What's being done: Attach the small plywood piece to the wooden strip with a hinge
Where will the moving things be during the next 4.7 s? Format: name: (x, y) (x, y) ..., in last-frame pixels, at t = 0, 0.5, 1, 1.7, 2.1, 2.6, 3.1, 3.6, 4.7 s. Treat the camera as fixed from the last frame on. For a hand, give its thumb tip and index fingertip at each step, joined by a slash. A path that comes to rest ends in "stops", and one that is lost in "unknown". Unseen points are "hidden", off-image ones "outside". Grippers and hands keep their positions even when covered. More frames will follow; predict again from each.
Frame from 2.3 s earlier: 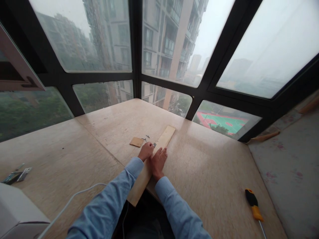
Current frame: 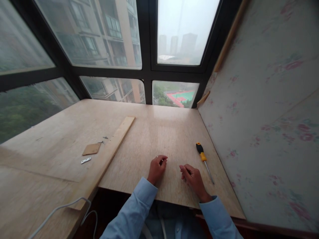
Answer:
long wooden strip: (109, 155) (109, 155) (109, 155) (111, 149) (111, 149) (115, 143) (166, 141) (186, 147) (195, 153)
yellow and black screwdriver: (203, 157) (203, 157) (203, 157) (203, 157) (203, 157) (203, 157) (203, 157) (204, 157) (212, 155)
left hand: (165, 160)/(168, 159) (165, 160)/(168, 159) (165, 161)/(168, 160) (103, 164)/(88, 159) (108, 177)/(93, 160) (111, 172)/(98, 157) (168, 163)/(155, 149) (189, 166)/(175, 150) (197, 170)/(189, 157)
right hand: (181, 166)/(183, 175) (181, 167)/(182, 176) (181, 167)/(183, 176) (179, 172)/(182, 177) (179, 171)/(184, 176) (180, 170)/(182, 177) (186, 167)/(186, 176) (201, 153)/(205, 148) (211, 156)/(211, 154)

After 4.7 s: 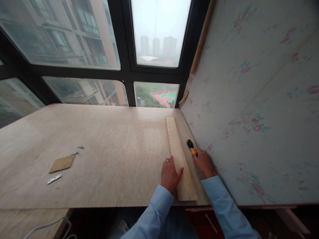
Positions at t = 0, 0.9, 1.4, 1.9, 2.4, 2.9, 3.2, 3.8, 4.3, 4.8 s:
small metal hinge: (54, 179) (54, 179) (54, 179) (54, 179) (54, 179) (61, 180) (64, 181) (66, 182) (77, 177) (116, 172)
left hand: (181, 168)/(174, 156) (126, 166)/(128, 162) (126, 166)/(128, 162) (112, 168)/(115, 165) (53, 185)/(50, 179) (60, 181)/(60, 182) (63, 182)/(62, 183) (65, 184)/(64, 184) (77, 175)/(72, 180) (111, 172)/(114, 168)
right hand: (194, 152)/(193, 151) (176, 164)/(180, 155) (177, 167)/(182, 158) unknown

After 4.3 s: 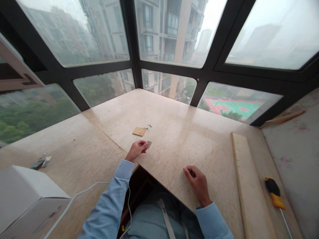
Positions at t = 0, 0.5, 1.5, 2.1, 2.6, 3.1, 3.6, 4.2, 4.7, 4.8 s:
long wooden strip: (247, 179) (247, 179) (247, 179) (247, 179) (247, 179) (250, 193) (247, 195) stops
small metal hinge: (149, 144) (179, 159) (220, 176) (229, 175) (225, 174) (224, 172) (230, 163) (236, 160) stops
left hand: (149, 143)/(145, 145) (178, 158)/(177, 154) (218, 174)/(217, 173) (235, 180)/(233, 180) (232, 177)/(226, 177) (232, 174)/(223, 174) (239, 168)/(231, 164) (239, 159)/(239, 160) (233, 155)/(228, 157) (232, 155)/(228, 157)
right hand: (186, 169)/(186, 171) (183, 164)/(180, 160) (229, 180)/(223, 174) (234, 184)/(227, 175) (239, 194)/(245, 184) (237, 209)/(246, 197) (247, 179)/(246, 169) (237, 165)/(237, 156) stops

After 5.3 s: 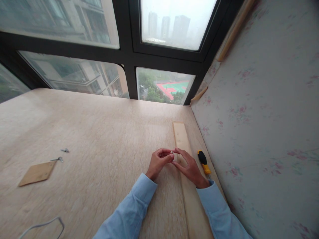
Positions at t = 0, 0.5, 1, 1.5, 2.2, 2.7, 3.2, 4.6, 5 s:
small metal hinge: (173, 155) (174, 156) (174, 156) (175, 157) (179, 158) (178, 158) (178, 157) (180, 158) (181, 161)
left hand: (175, 155)/(172, 152) (173, 156)/(172, 152) (172, 154)/(171, 151) (174, 155)/(175, 152) (178, 159)/(176, 153) (176, 159)/(176, 153) (176, 160)/(177, 154) (176, 162)/(178, 158) (175, 162)/(177, 158)
right hand: (173, 161)/(174, 148) (174, 163)/(175, 149) (177, 162)/(178, 147) (177, 162)/(178, 147) (183, 163)/(181, 151) (182, 161)/(179, 153) (182, 161)/(178, 157) (184, 158)/(180, 153) (178, 166)/(181, 147)

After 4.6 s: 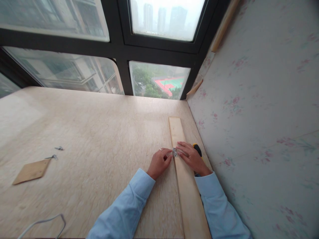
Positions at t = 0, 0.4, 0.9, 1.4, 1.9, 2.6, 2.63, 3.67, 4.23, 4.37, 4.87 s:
small metal screw: hidden (60, 149) (60, 149) (60, 149) (60, 149) (60, 149) (60, 149) (76, 145) (126, 149) (149, 149) (181, 150)
left hand: (171, 156)/(173, 152) (170, 156)/(172, 152) (169, 156)/(171, 153) (165, 158)/(169, 153) (140, 158)/(144, 155) (104, 163)/(109, 159) (105, 163)/(110, 159) (108, 160)/(109, 161) (102, 160)/(107, 156) (102, 161)/(107, 157) (105, 160)/(107, 157)
right hand: (179, 152)/(175, 147) (173, 160)/(176, 142) (175, 159)/(182, 141) (176, 159)/(182, 141) (174, 161)/(176, 145) (96, 156)/(100, 160) (92, 154)/(95, 159) (79, 145)/(80, 146) (127, 147)/(129, 145) (151, 149)/(152, 147) (183, 148)/(180, 147)

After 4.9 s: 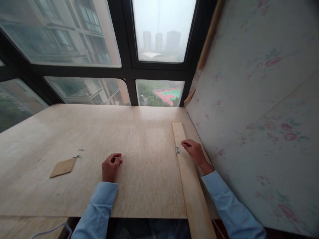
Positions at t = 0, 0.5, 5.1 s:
left hand: (119, 157)/(121, 155) (120, 157)/(121, 155) (88, 164)/(91, 167)

